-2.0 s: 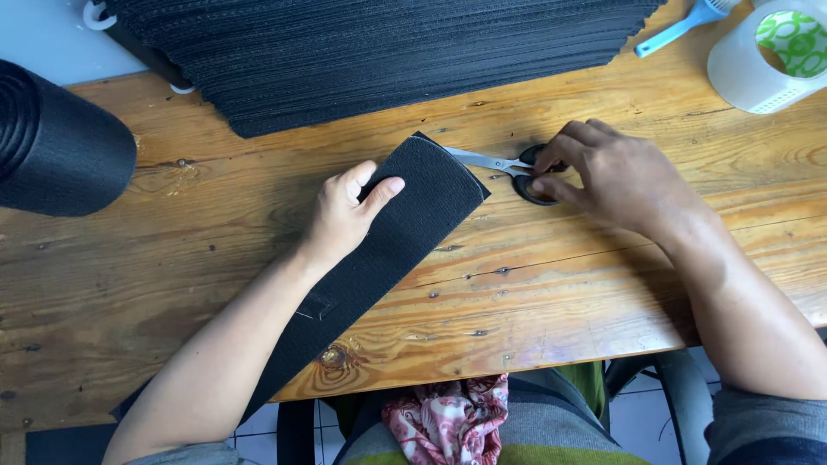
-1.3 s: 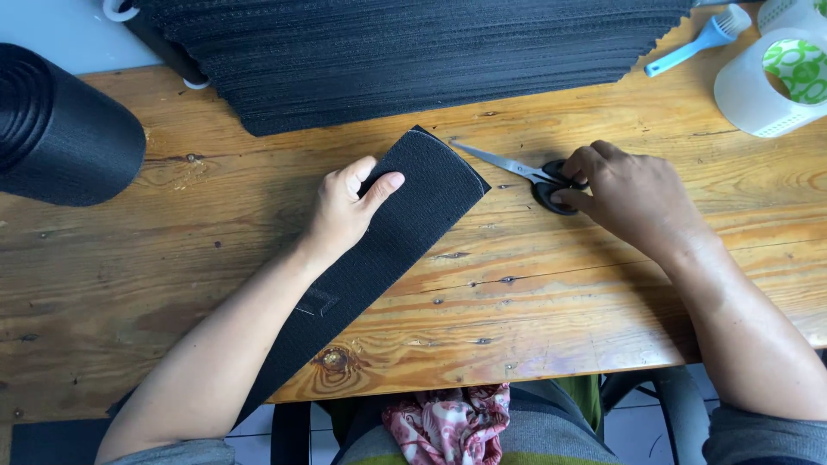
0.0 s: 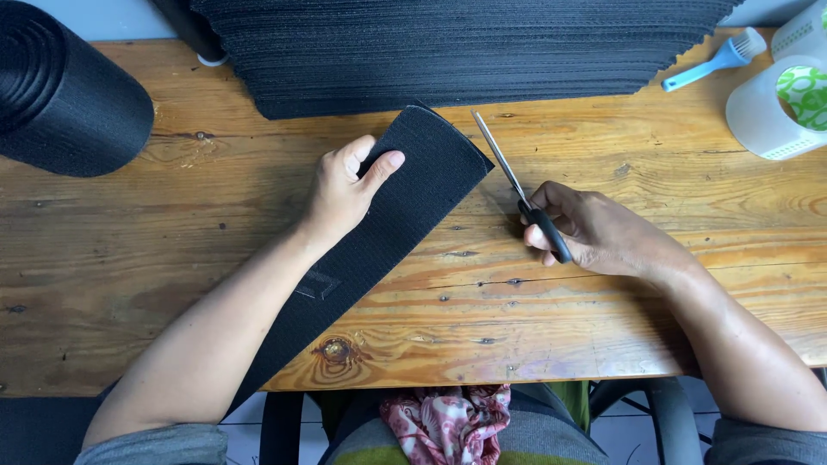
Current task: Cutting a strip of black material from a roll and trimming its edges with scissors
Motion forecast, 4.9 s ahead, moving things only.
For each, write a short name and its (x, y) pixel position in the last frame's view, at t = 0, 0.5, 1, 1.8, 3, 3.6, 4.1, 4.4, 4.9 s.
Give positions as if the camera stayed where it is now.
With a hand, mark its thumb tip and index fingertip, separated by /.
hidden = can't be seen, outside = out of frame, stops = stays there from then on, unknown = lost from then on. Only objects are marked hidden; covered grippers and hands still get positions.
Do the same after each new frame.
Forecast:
black-handled scissors: (521, 194) (517, 200) (516, 201) (518, 200) (527, 194) (537, 181) stops
left hand: (400, 151)/(362, 179) (403, 150)/(366, 179) (404, 154)/(370, 179) (401, 161)/(379, 170) (401, 161)/(379, 159) (400, 159)/(374, 174) (400, 161)/(370, 175) (400, 160)/(374, 173) (401, 159)/(378, 173)
right hand: (523, 236)/(530, 227) (522, 246)/(538, 237) (525, 243)/(548, 232) (522, 245)/(545, 223) (533, 239)/(548, 219) (543, 222)/(556, 219) (553, 211)/(551, 218) (553, 209)/(553, 218) (553, 213)/(558, 219)

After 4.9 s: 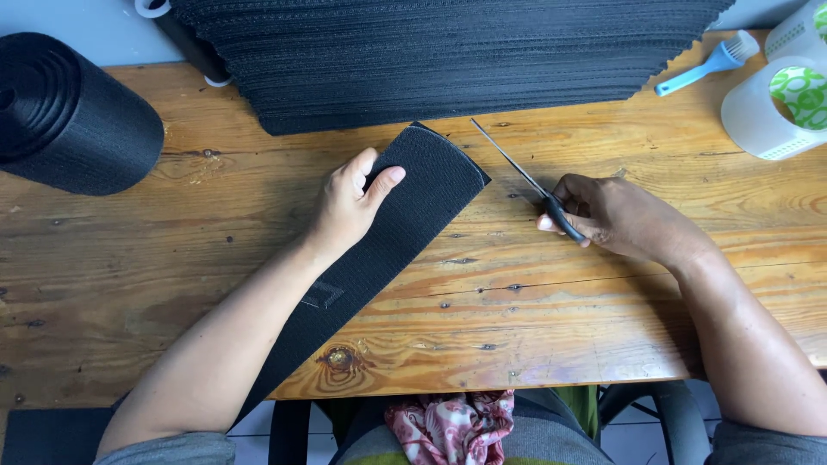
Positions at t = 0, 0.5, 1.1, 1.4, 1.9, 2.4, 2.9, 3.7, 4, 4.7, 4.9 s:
black-handled scissors: (538, 187) (540, 192) (541, 189) (541, 189) (542, 190) (541, 206) (536, 207) (529, 217) (526, 216) stops
right hand: (549, 219)/(554, 225) (556, 222)/(555, 231) (557, 219)/(557, 233) (561, 220)/(555, 233) (563, 215)/(559, 231) (585, 245)/(562, 248) (561, 251)/(561, 255) (571, 260)/(553, 262) (550, 255)/(547, 258) (566, 250)/(542, 254) (560, 248)/(544, 254)

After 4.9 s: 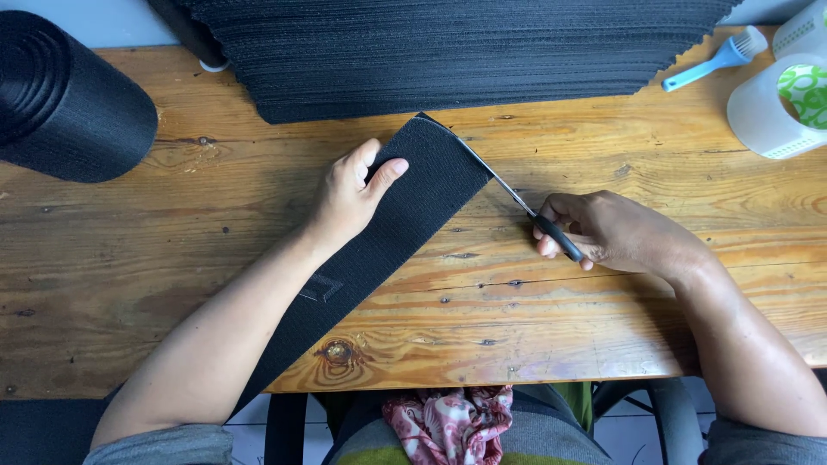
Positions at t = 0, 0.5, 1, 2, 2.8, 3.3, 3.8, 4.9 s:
right hand: (562, 243)/(546, 249) (547, 244)/(544, 247) (542, 245)/(543, 246) (538, 246)/(543, 247) (538, 245)/(541, 242) stops

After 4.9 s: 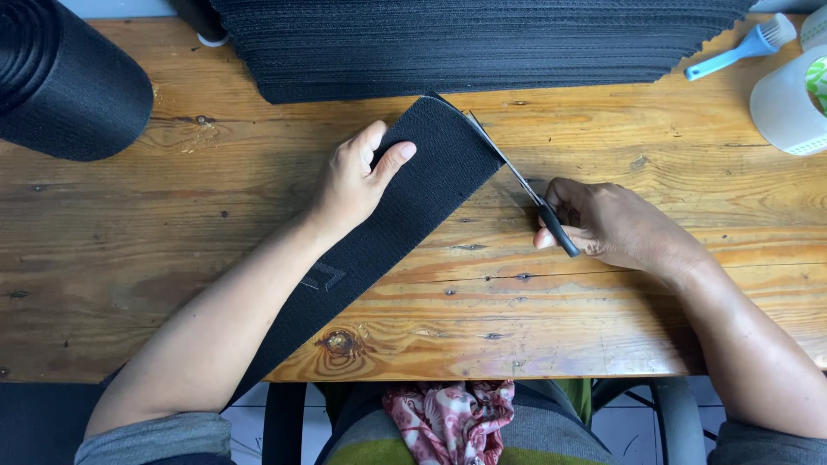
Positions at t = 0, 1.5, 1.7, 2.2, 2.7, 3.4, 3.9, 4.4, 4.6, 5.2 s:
right hand: (542, 238)/(548, 233) (539, 234)/(546, 233) (539, 230)/(546, 233) (542, 230)/(549, 232) (537, 242)/(558, 225) (532, 256)/(564, 220) (532, 254)/(568, 216) (530, 247)/(569, 215) (530, 247)/(564, 212) (525, 249)/(561, 214)

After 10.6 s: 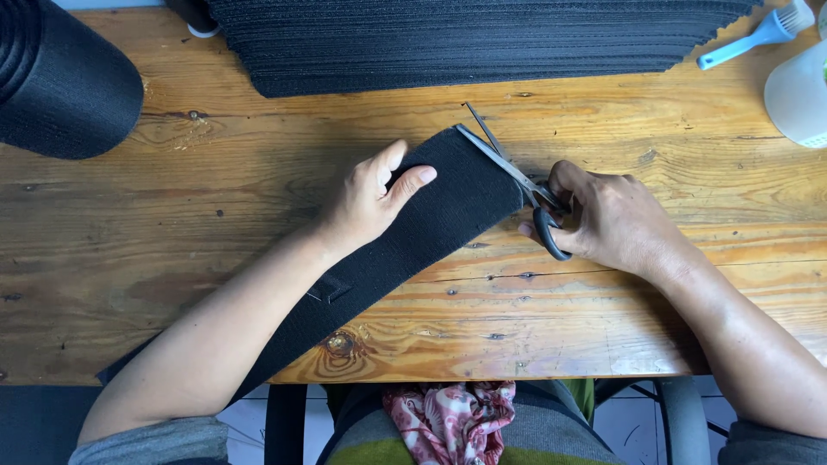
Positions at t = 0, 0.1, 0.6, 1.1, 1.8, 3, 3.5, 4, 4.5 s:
black-handled scissors: (527, 183) (526, 182) (527, 183) (536, 172) (531, 184) (527, 184) (528, 183) (526, 182) (533, 165)
right hand: (528, 228)/(559, 205) (532, 229)/(559, 203) (537, 230)/(560, 203) (533, 222)/(563, 199) (530, 234)/(558, 209) (529, 224)/(561, 204) (542, 218)/(559, 202) (534, 224)/(558, 201) (535, 209)/(540, 184)

